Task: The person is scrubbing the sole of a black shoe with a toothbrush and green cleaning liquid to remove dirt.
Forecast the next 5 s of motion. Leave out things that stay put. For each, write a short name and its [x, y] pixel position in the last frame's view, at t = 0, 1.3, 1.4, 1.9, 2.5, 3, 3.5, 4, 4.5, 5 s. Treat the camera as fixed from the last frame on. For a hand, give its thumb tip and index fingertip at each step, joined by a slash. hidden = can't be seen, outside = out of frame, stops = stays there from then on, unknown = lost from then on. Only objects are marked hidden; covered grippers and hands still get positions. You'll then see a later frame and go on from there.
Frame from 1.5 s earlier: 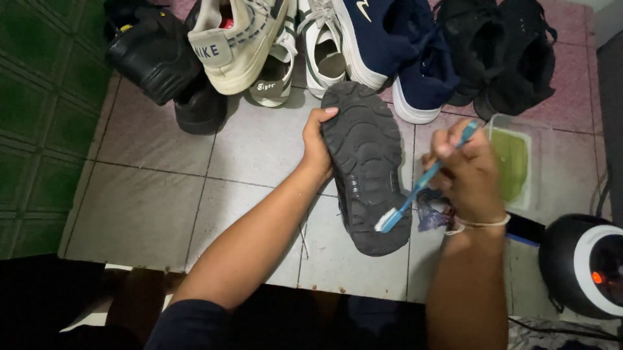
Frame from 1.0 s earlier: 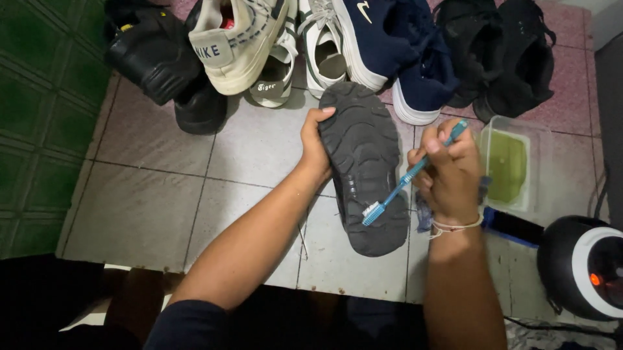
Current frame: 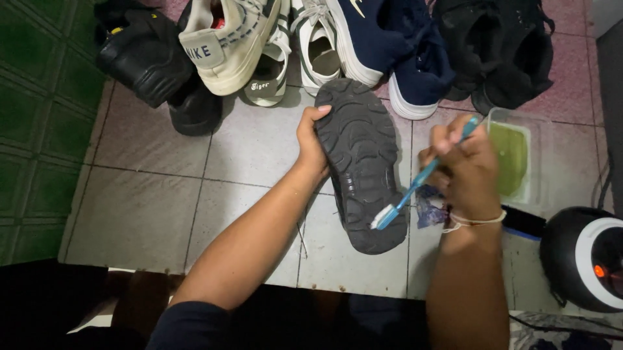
blue toothbrush: [426, 172] [422, 174] [438, 165] [413, 170] [443, 145] [408, 152] [426, 149] [417, 152] [425, 148] [413, 154]
right hand: [439, 139]/[456, 137] [433, 142]/[449, 139] [456, 134]/[469, 135] [429, 138]/[440, 140] [465, 120]/[483, 125] [426, 121]/[440, 122] [446, 117]/[460, 118] [437, 115]/[452, 112] [445, 123]/[461, 110] [428, 132]/[445, 126]

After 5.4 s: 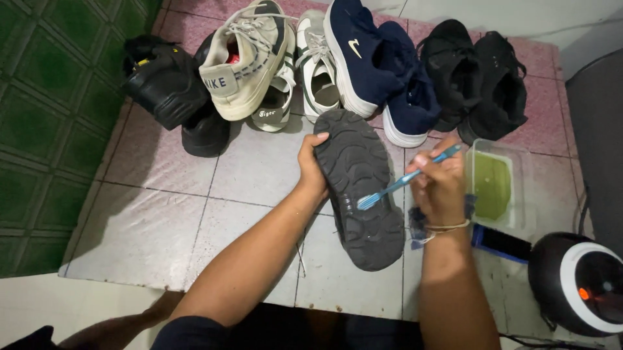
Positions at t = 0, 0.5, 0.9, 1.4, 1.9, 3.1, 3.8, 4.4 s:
blue toothbrush: [410, 177] [417, 176] [409, 181] [424, 171] [410, 169] [430, 173] [403, 175] [402, 173]
right hand: [421, 155]/[436, 151] [428, 155]/[435, 142] [417, 161]/[426, 158] [437, 152]/[446, 151] [427, 150]/[434, 149] [446, 147]/[454, 145] [417, 149]/[424, 146] [417, 147]/[424, 145]

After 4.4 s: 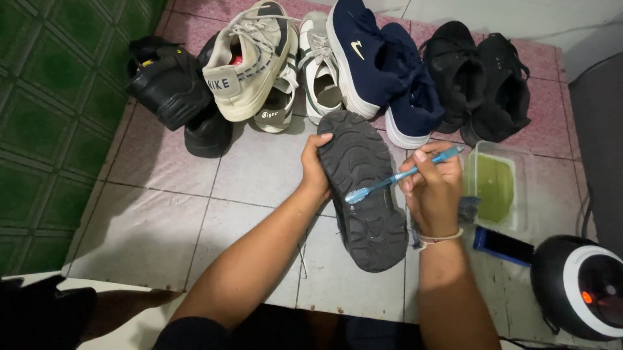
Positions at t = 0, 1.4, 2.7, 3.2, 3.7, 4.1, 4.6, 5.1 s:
blue toothbrush: [404, 174] [433, 165] [411, 176] [423, 176] [419, 176] [433, 167] [424, 165] [406, 171]
right hand: [419, 149]/[426, 147] [456, 143]/[463, 142] [426, 148]/[428, 149] [439, 148]/[446, 149] [431, 149]/[438, 149] [453, 143]/[461, 143] [446, 143]/[453, 146] [422, 149]/[429, 150]

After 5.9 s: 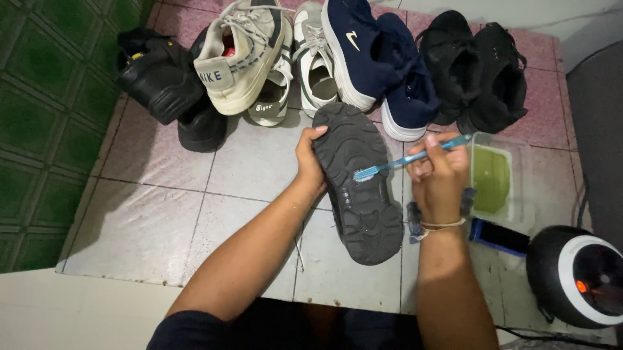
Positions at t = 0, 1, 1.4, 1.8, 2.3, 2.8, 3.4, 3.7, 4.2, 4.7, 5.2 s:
black shoe with dark treaded sole: [357, 183] [357, 183] [356, 183] [347, 183] [337, 185] [338, 182] [342, 182] [355, 183] [360, 184] stops
blue toothbrush: [412, 157] [410, 164] [416, 168] [412, 167] [398, 177] [406, 176] [415, 165] [414, 165] [393, 172] [390, 175] [397, 166]
left hand: [324, 123]/[340, 123] [324, 124]/[341, 123] [323, 124]/[341, 120] [315, 133]/[334, 124] [316, 125]/[355, 108] [306, 134]/[330, 116] [310, 134]/[328, 122] [322, 128]/[340, 120] [330, 123]/[344, 123] [335, 125]/[346, 128] [334, 128]/[345, 129]
right hand: [432, 136]/[437, 139] [429, 136]/[428, 142] [429, 137]/[428, 148] [432, 141]/[430, 146] [412, 153]/[417, 156] [420, 154]/[426, 155] [434, 140]/[438, 144] [426, 141]/[434, 144] [407, 147]/[413, 151] [400, 149]/[407, 153] [413, 142]/[418, 146]

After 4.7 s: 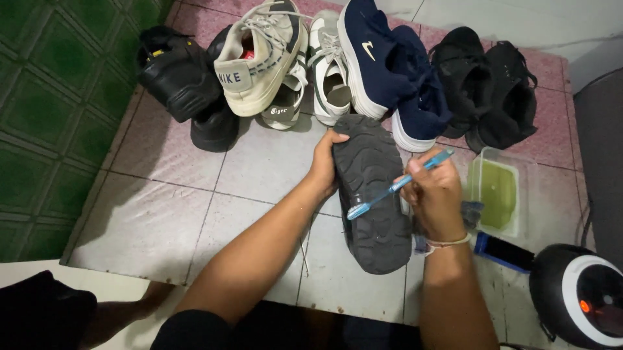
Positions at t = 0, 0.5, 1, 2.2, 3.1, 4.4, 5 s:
blue toothbrush: [401, 184] [408, 175] [425, 168] [429, 164] [445, 166] [437, 169] [427, 168]
right hand: [413, 158]/[420, 163] [426, 153]/[430, 157] [446, 149]/[452, 155] [454, 146]/[460, 154] [474, 151]/[481, 157] [462, 155]/[473, 161] [449, 150]/[458, 155]

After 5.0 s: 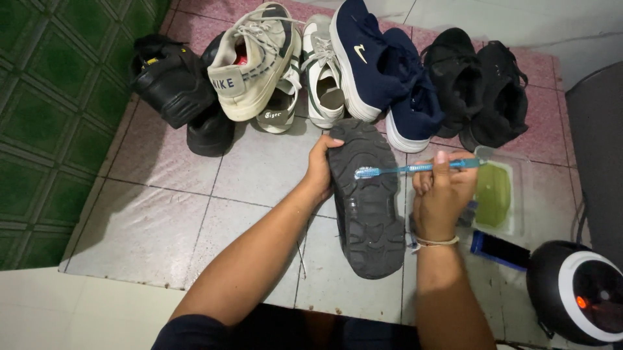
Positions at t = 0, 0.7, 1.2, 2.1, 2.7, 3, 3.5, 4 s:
blue toothbrush: [420, 168] [430, 173] [438, 181] [426, 180] [432, 181] [417, 183] [438, 179] [435, 180]
right hand: [441, 150]/[450, 155] [446, 151]/[455, 154] [451, 158]/[461, 156] [437, 156]/[448, 158] [444, 159]/[454, 159] [426, 159]/[434, 161] [448, 156]/[461, 157] [447, 158]/[459, 158]

